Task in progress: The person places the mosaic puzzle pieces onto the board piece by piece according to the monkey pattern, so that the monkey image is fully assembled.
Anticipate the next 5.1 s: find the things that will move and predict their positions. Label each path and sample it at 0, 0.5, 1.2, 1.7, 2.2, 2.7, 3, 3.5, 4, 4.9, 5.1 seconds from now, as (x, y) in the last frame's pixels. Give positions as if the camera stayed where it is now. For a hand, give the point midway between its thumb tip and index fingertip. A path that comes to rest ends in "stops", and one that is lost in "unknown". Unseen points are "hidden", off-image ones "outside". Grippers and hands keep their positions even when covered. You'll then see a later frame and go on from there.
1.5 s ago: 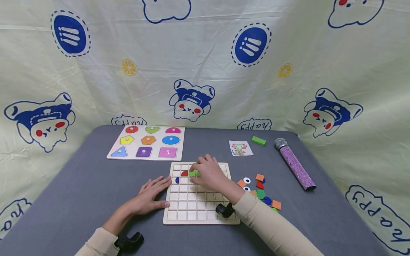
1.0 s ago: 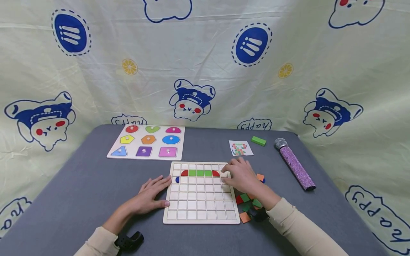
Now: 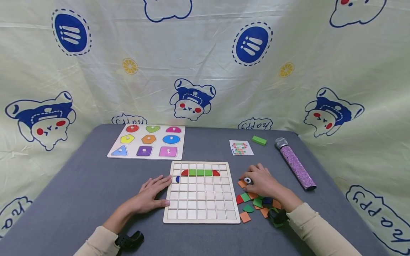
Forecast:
orange square tile: (242, 183) (241, 183) (211, 181) (192, 179) (186, 178) stops
right hand: (248, 183) (249, 182) (220, 180) (202, 177) (195, 177) (193, 178) (194, 178) (211, 174) (240, 175) (256, 176) (254, 177)

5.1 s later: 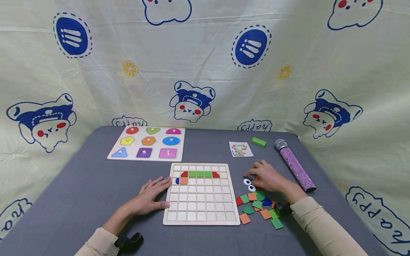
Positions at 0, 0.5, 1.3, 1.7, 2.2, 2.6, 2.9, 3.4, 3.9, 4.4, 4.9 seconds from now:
round white eye tile: (247, 181) (245, 181) (226, 181) (206, 182) (194, 179) stops
right hand: (254, 178) (251, 179) (232, 181) (214, 182) (202, 179) (200, 180) (200, 181) (207, 177) (231, 178) (251, 181) (260, 183)

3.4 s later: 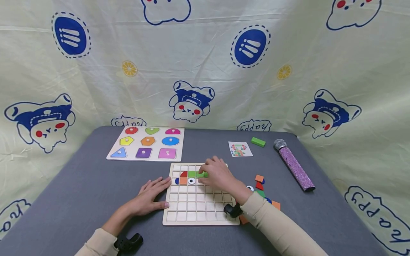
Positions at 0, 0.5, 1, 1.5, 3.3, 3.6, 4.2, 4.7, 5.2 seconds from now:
round white eye tile: (250, 188) (250, 188) (250, 188) (250, 188) (218, 182) (210, 181) stops
right hand: (207, 177) (230, 178) (251, 181) (259, 183) (226, 181) (217, 179) (214, 180) (228, 175) (256, 172)

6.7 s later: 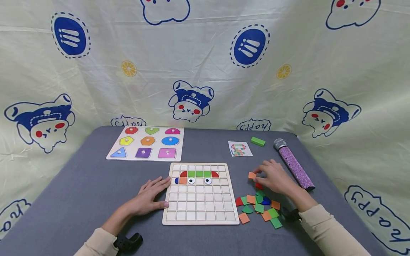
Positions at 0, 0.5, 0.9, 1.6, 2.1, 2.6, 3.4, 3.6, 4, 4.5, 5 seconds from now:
orange square tile: (252, 176) (235, 178) (220, 181) (215, 180) stops
blue semicircle tile: (262, 181) (262, 181) (262, 181) (262, 181) (262, 181) (262, 181) (263, 181) (262, 181) (262, 180) (261, 178) (246, 177)
right hand: (260, 176) (242, 179) (229, 180) (224, 180) (226, 179) (250, 173) (269, 179) (269, 179) (268, 179) (267, 178) (252, 178)

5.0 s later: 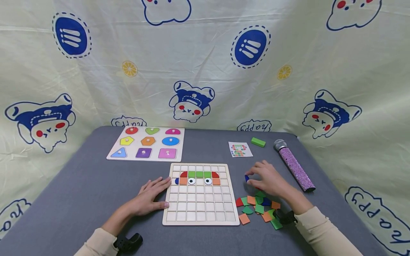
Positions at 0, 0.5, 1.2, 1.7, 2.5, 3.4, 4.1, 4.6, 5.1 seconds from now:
blue semicircle tile: (247, 178) (229, 180) (223, 181) stops
red quarter-circle tile: (239, 203) (239, 203) (239, 203) (239, 203) (239, 203) (238, 202) (237, 194) stops
green square tile: (245, 201) (245, 201) (245, 201) (245, 201) (245, 201) hidden hidden (246, 193) (246, 191)
right hand: (253, 178) (235, 180) (229, 181) (228, 181) (243, 180) (248, 210) (247, 200) (245, 193) (245, 192)

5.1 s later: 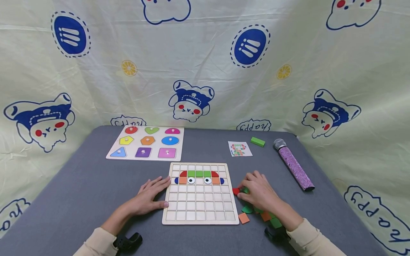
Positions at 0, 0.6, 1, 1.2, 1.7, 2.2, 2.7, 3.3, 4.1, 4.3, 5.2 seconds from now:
red quarter-circle tile: (236, 191) (213, 189) (192, 189) (187, 187) (183, 187) stops
right hand: (245, 192) (222, 189) (202, 188) (197, 186) (193, 186) (192, 186) (198, 184) (231, 181) (266, 199) (275, 207) (279, 212)

